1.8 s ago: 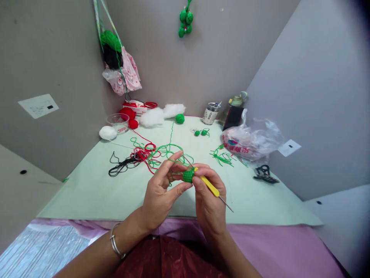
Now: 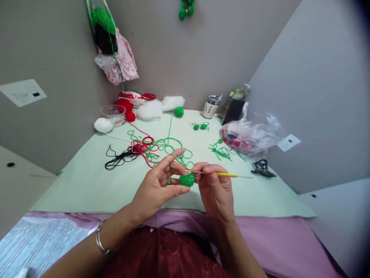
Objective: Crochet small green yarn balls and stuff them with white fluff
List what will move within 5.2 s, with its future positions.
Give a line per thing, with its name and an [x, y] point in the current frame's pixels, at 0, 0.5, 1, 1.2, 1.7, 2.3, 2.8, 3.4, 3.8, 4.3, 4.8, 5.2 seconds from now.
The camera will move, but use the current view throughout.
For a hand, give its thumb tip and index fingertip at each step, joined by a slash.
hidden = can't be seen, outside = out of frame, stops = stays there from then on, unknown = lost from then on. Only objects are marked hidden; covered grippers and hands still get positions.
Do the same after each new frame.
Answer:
small green crocheted ball: [187, 180] [186, 184] [185, 185] [184, 187] [185, 180] [182, 182] [184, 183] [183, 182] [187, 187] [183, 187] [180, 185] [184, 187]
yellow-handled crochet hook: [222, 175] [227, 167] [226, 168] [224, 170] [208, 222] [235, 191] [210, 212] [232, 177] [226, 186] [224, 171] [224, 183] [224, 170]
left hand: [192, 188]/[186, 149] [188, 192]/[192, 158] [186, 191]/[193, 162] [186, 192]/[194, 162] [190, 184]/[185, 156] [186, 190]/[187, 155] [190, 189]/[188, 160] [185, 184]/[192, 167] [192, 196]/[193, 166] [188, 194]/[193, 168] [184, 190]/[192, 169] [189, 194]/[192, 168]
right hand: [209, 172]/[203, 172] [215, 171]/[203, 176] [208, 172]/[199, 178] [202, 175]/[193, 183] [192, 190]/[184, 184] [207, 184]/[199, 183] [191, 183]/[186, 178] [218, 173]/[212, 177] [201, 179]/[194, 181] [208, 173]/[199, 179] [198, 182]/[190, 185] [211, 170]/[204, 178]

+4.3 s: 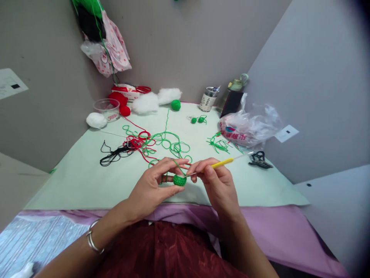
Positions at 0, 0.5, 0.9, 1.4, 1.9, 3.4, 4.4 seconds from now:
yellow-handled crochet hook: [221, 164] [221, 176] [221, 163] [223, 166] [225, 173] [223, 166] [222, 207]
left hand: [185, 187]/[190, 161] [181, 184]/[189, 163] [186, 187]/[188, 161] [183, 188]/[189, 167] [179, 184]/[189, 161] [183, 185]/[192, 171] [189, 186]/[185, 155]
right hand: [205, 166]/[196, 172] [195, 175]/[186, 179] [208, 163]/[200, 171] [205, 168]/[196, 174] [198, 175]/[189, 179] [205, 170]/[196, 177] [190, 185]/[184, 179]

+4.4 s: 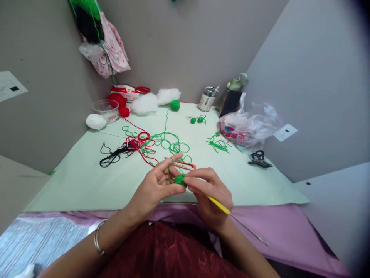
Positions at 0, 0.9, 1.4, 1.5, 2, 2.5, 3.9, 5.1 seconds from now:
yellow-handled crochet hook: [220, 206] [227, 169] [221, 176] [220, 180] [218, 170] [219, 177] [222, 173] [222, 168]
left hand: [188, 186]/[184, 155] [181, 183]/[187, 161] [184, 191]/[187, 160] [185, 192]/[187, 160] [186, 191]/[187, 157] [183, 188]/[187, 160] [179, 186]/[187, 162] [179, 180]/[190, 161]
right hand: [189, 185]/[183, 179] [211, 169]/[203, 173] [199, 174]/[190, 174] [195, 177]/[187, 177] [201, 171]/[191, 177] [194, 178]/[185, 183] [204, 172]/[196, 177] [206, 167]/[199, 171]

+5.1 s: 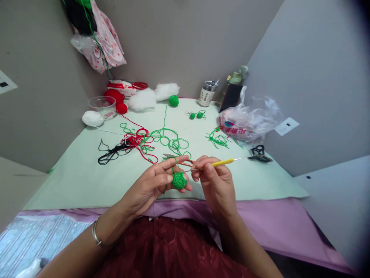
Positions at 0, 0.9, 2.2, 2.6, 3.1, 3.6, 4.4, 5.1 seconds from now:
yellow-handled crochet hook: [221, 163] [213, 172] [218, 180] [200, 215] [225, 180] [220, 165] [213, 171] [216, 177]
left hand: [178, 176]/[189, 157] [189, 188]/[184, 152] [186, 188]/[185, 155] [184, 177]/[181, 154] [180, 181]/[181, 154] [173, 170]/[189, 162] [185, 188]/[188, 158] [183, 187]/[184, 157]
right hand: [205, 163]/[198, 167] [192, 172]/[184, 172] [192, 181]/[181, 182] [187, 186]/[179, 181] [200, 175]/[193, 174] [204, 165]/[197, 169] [196, 171]/[188, 173] [191, 180]/[182, 181]

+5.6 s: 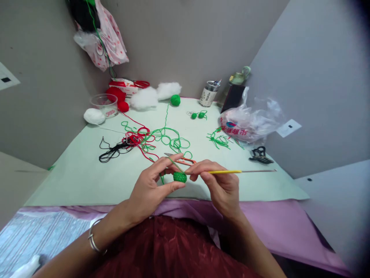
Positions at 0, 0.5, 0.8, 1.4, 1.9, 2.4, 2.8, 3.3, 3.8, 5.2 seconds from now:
yellow-handled crochet hook: [226, 172] [224, 181] [219, 184] [221, 187] [223, 176] [210, 209] [223, 189] [216, 191] [226, 194] [216, 177]
left hand: [185, 182]/[184, 158] [183, 178]/[180, 154] [184, 181]/[186, 158] [185, 180]/[179, 152] [184, 180]/[182, 153] [178, 173]/[179, 153] [181, 177]/[177, 148] [183, 176]/[179, 150] [183, 176]/[182, 152] [188, 191]/[188, 162]
right hand: [201, 171]/[192, 174] [196, 176]/[189, 176] [192, 179]/[183, 178] [196, 179]/[187, 177] [201, 171]/[192, 171] [189, 183]/[180, 178] [194, 177]/[186, 174] [190, 178]/[179, 176] [197, 178]/[190, 175] [194, 173]/[186, 175]

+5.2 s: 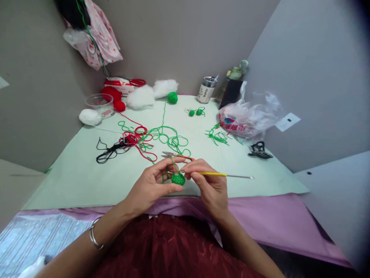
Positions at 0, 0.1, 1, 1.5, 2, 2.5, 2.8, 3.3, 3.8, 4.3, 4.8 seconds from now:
small green crocheted ball: [178, 179] [176, 178] [175, 171] [174, 174] [177, 177] [177, 177] [175, 177] [177, 171] [172, 175] [177, 177] [175, 178]
yellow-handled crochet hook: [213, 175] [212, 177] [206, 206] [223, 180] [218, 165] [213, 161] [218, 164] [201, 208] [222, 168] [213, 173] [212, 161]
left hand: [185, 189]/[185, 160] [184, 187]/[183, 157] [181, 177]/[179, 155] [176, 176]/[181, 154] [181, 182]/[184, 160] [184, 184]/[185, 159] [182, 183]/[185, 161] [179, 171]/[184, 157] [174, 175]/[181, 157] [185, 187]/[186, 160] [181, 182]/[187, 162]
right hand: [191, 172]/[183, 174] [189, 173]/[181, 174] [185, 182]/[176, 178] [196, 174]/[189, 170] [201, 166]/[194, 168] [201, 161]/[192, 167] [199, 166]/[189, 170] [183, 184]/[174, 180] [203, 167]/[195, 167] [194, 170]/[186, 170] [201, 162]/[192, 169]

